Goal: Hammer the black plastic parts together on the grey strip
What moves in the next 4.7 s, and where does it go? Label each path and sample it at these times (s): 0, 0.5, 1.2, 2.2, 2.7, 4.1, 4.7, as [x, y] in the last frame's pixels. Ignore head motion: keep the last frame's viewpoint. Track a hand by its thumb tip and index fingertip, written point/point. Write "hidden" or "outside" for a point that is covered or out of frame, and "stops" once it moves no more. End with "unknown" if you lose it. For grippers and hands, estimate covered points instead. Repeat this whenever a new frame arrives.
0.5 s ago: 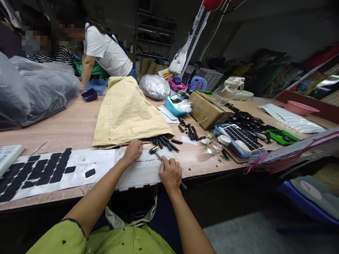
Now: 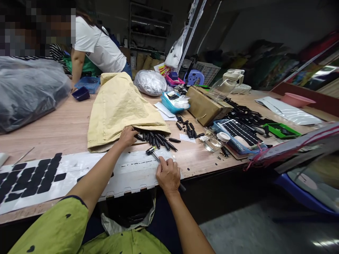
small hammer with dark handle: [158, 159] [158, 159] [149, 166] [156, 162] stops
slim black plastic part: [139, 138] [139, 155] [135, 157] [138, 157] [140, 178] hidden hidden
left hand: [136, 138]/[138, 134] [138, 156]/[136, 154] [137, 159]/[137, 157] [137, 159]/[137, 157] [139, 183]/[137, 179] [143, 134]/[141, 136] [135, 157]/[136, 154]
right hand: [161, 164]/[160, 157] [161, 164]/[160, 157] [153, 170]/[150, 161] [160, 166]/[157, 160] [160, 164]/[159, 157] stops

